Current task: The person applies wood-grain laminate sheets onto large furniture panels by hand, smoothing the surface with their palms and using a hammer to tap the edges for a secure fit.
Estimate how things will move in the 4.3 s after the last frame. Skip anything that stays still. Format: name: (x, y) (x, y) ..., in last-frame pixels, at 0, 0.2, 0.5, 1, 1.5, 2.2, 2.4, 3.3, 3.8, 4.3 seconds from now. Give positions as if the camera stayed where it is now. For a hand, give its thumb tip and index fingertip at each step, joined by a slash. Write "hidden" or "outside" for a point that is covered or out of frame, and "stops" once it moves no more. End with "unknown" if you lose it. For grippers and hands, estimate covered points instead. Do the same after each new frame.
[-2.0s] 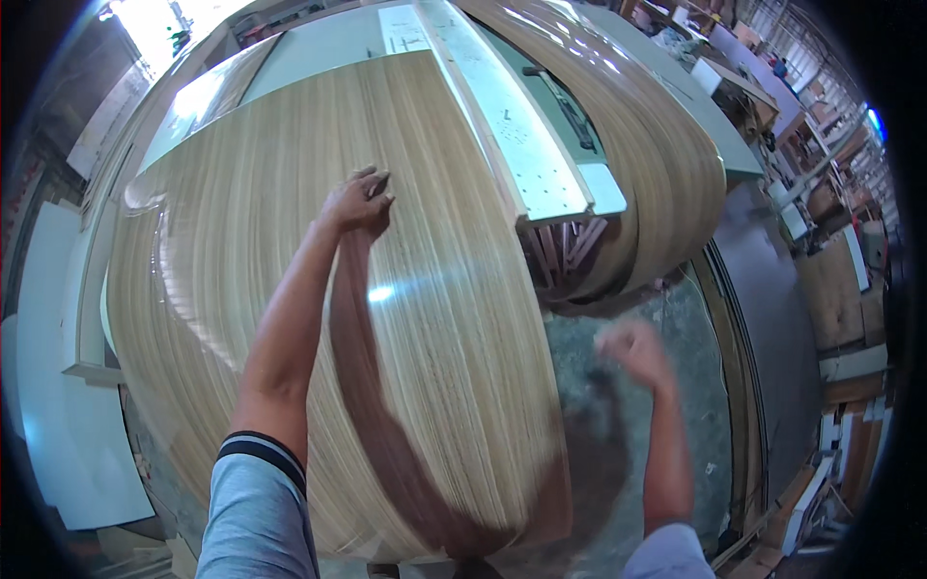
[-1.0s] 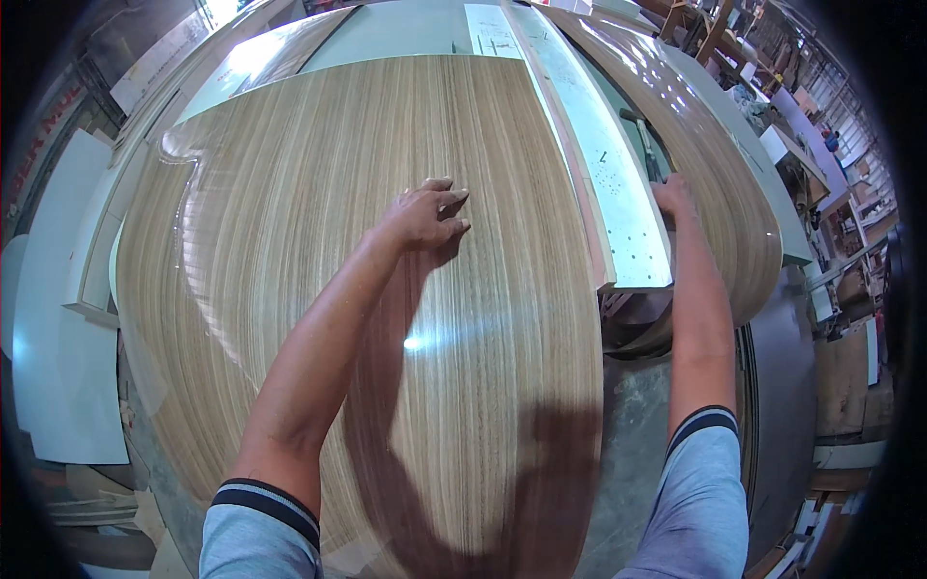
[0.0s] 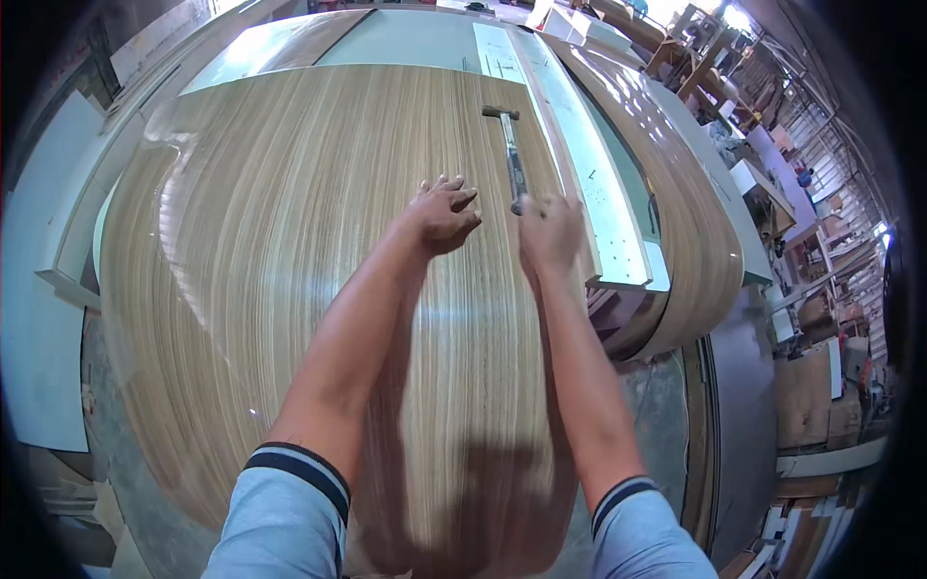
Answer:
large wood-grain laminate sheet: (348, 297) (357, 298) (347, 303) (293, 317) (346, 308) (346, 308) (348, 308) (258, 322) (256, 333) (258, 324)
hammer with black grip: (511, 156) (531, 164) (531, 164) (531, 164) (531, 164) (483, 144) (475, 142) (425, 103) stops
left hand: (481, 217)/(474, 187) (397, 229)/(396, 202) (150, 354)/(143, 360) (129, 400)/(128, 401) (106, 411)/(108, 407) (98, 424)/(98, 421) (99, 423)/(97, 422) (77, 401)/(81, 396) (70, 373)/(72, 369) (70, 371)/(72, 368)
right hand: (535, 203)/(555, 206) (610, 340)/(621, 345) (595, 390)/(586, 391) (610, 415)/(602, 411) (577, 299)/(597, 289) (512, 170)/(521, 159) (514, 159)/(523, 157) (622, 457)/(620, 471) (605, 461)/(604, 473) (609, 457)/(606, 470)

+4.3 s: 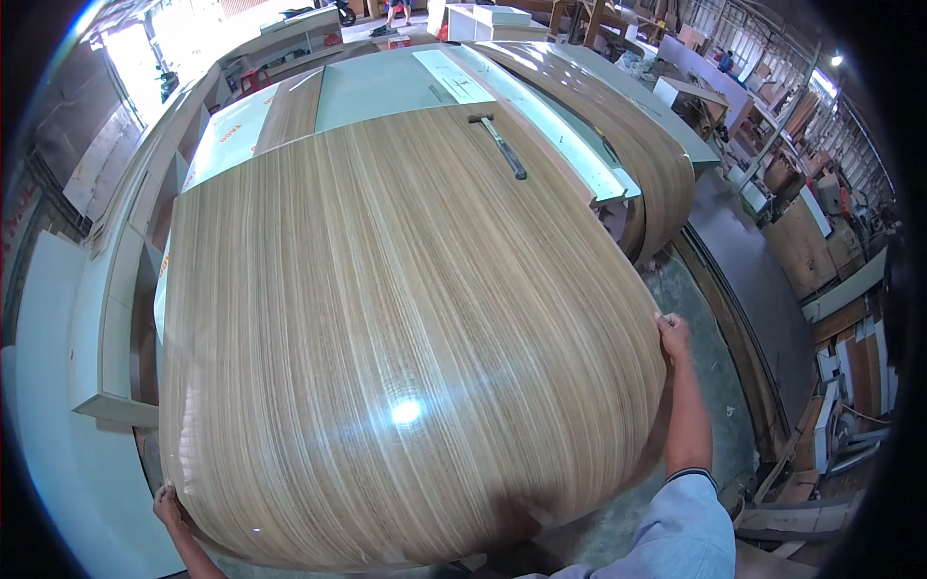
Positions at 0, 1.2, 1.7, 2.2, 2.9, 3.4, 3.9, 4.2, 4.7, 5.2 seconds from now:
large wood-grain laminate sheet: (403, 311) (391, 291) (392, 286) (386, 283) (390, 284) (387, 278) (382, 266) (383, 282) (377, 284) (386, 278)
hammer with black grip: (501, 145) (501, 145) (501, 145) (501, 145) (501, 145) (501, 145) (501, 145) (501, 145) (462, 119) (473, 115)
left hand: (169, 480)/(168, 478) (136, 449)/(135, 448) (136, 442)/(135, 442) (133, 439)/(134, 440) (141, 436)/(143, 440) (156, 438)/(157, 441) (160, 423)/(160, 427) stops
right hand: (656, 312)/(660, 323) (658, 276)/(661, 289) (656, 271)/(661, 284) (651, 270)/(656, 283) (641, 272)/(646, 284) (632, 276)/(637, 289) (625, 260)/(630, 274) (579, 197)/(585, 190) (483, 141)/(484, 127) (497, 150)/(500, 136)

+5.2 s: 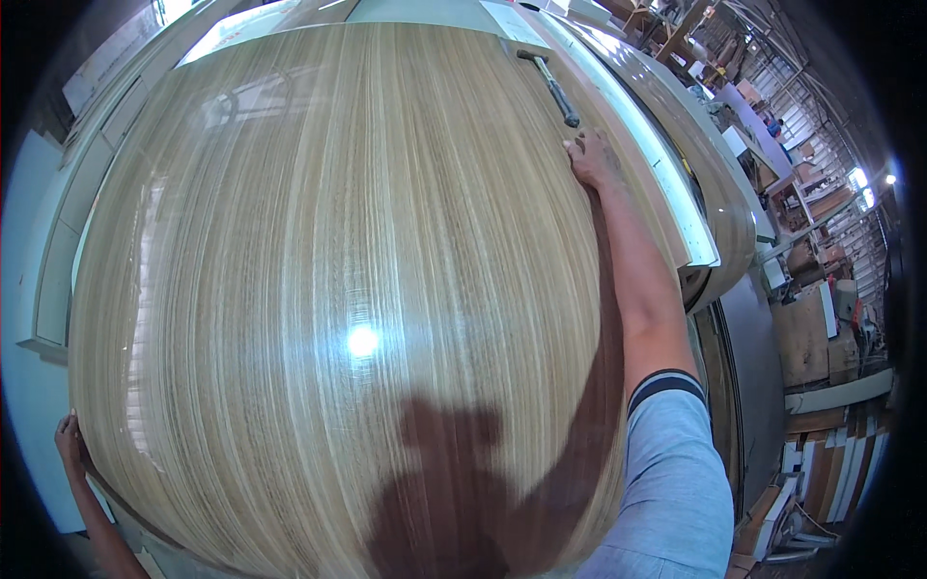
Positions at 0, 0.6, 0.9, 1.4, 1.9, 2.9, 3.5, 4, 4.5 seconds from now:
large wood-grain laminate sheet: (369, 261) (362, 259) (365, 266) (370, 266) (372, 256) (383, 257) (360, 267) (373, 255) (375, 240)
hammer with black grip: (552, 85) (550, 86) (570, 120) (625, 124) stops
left hand: (71, 406)/(75, 410) (69, 408)/(74, 411) (69, 410)/(74, 415) (73, 404)/(76, 410) (74, 397)/(77, 400) (78, 317)/(82, 324) (94, 354)/(101, 349) (141, 472)/(154, 473) (127, 461)/(136, 469)
right hand: (570, 143)/(578, 125) (572, 132)/(567, 109) (585, 182)/(589, 167) (662, 297)/(687, 281) (683, 412)/(670, 421) (684, 347)/(676, 364) (673, 426)/(668, 432) (687, 419)/(691, 435) (684, 404)/(688, 422)

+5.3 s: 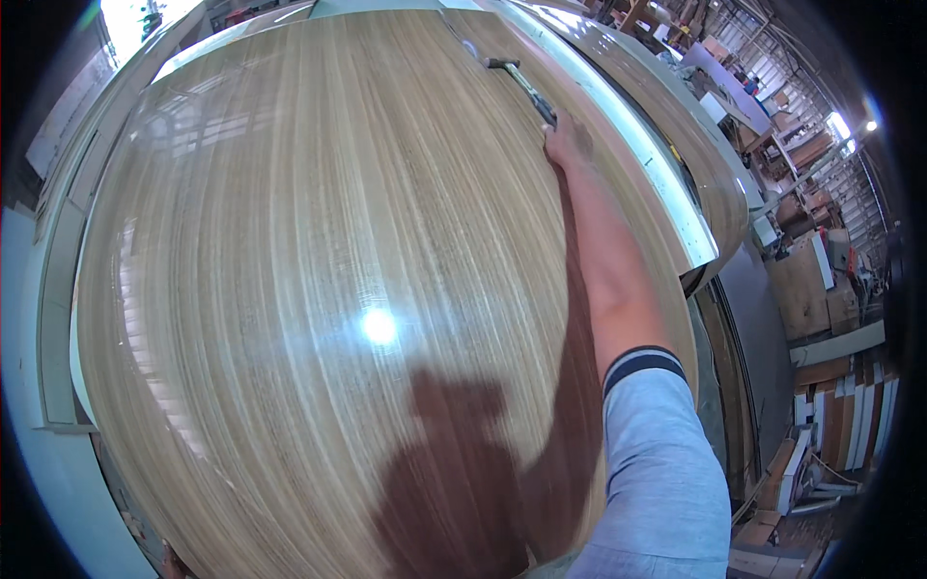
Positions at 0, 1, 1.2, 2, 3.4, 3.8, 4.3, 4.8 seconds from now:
large wood-grain laminate sheet: hidden hidden (379, 252) (368, 254) (361, 262) (356, 235) (362, 222) (364, 229)
hammer with black grip: (530, 93) (675, 189) stops
right hand: (546, 126)/(557, 107) (703, 348)/(709, 350) (682, 414)/(676, 416) (688, 364)/(692, 389) (669, 410)/(659, 422) (683, 391)/(673, 407) (678, 327)/(673, 352) (669, 335)/(660, 338)

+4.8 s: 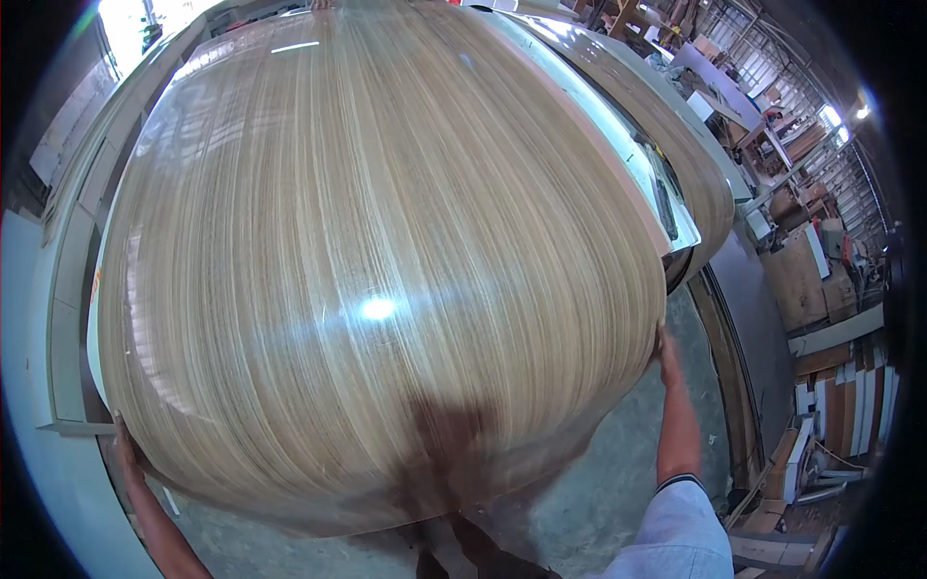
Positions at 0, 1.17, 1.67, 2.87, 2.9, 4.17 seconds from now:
large wood-grain laminate sheet: (384, 224) (374, 215) (372, 210) (365, 247) (361, 245) (358, 174)
left hand: (116, 410)/(124, 411) (186, 484)/(187, 478) (353, 522)/(383, 513) (411, 544)/(417, 537) (413, 547)/(420, 540) (386, 554)/(404, 552)
right hand: (662, 320)/(654, 324) (662, 273)/(670, 293) (647, 246)/(660, 265) (596, 229)/(610, 205) (584, 225)/(597, 200) (550, 174)/(560, 157)

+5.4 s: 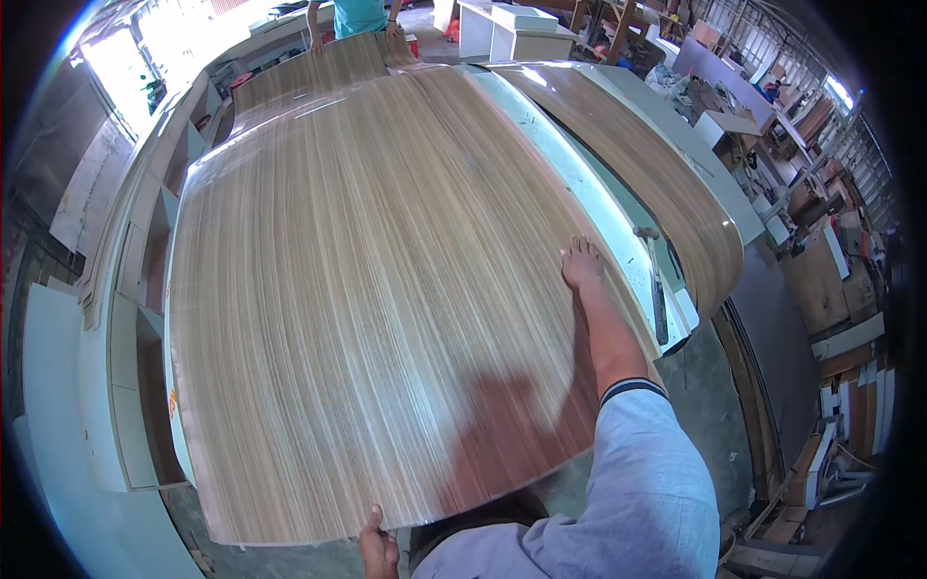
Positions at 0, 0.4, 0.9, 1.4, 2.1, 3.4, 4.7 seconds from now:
large wood-grain laminate sheet: (380, 261) (380, 236) (399, 208) (380, 175) (368, 154) (331, 130) (318, 105)
narrow wood-grain laminate strip: hidden hidden hidden hidden hidden (446, 89) (611, 71)
left hand: (374, 506)/(372, 500) (356, 460)/(352, 455) (316, 381)/(319, 382) (301, 330)/(303, 332) (294, 266)/(292, 271) (282, 210)/(281, 214) (209, 252)/(211, 254)
right hand: (564, 247)/(575, 232) (563, 246)/(569, 228) (585, 305)/(565, 257) (569, 275)/(555, 246) (538, 205)/(523, 193) (515, 154)/(509, 151) (772, 197)/(765, 180)

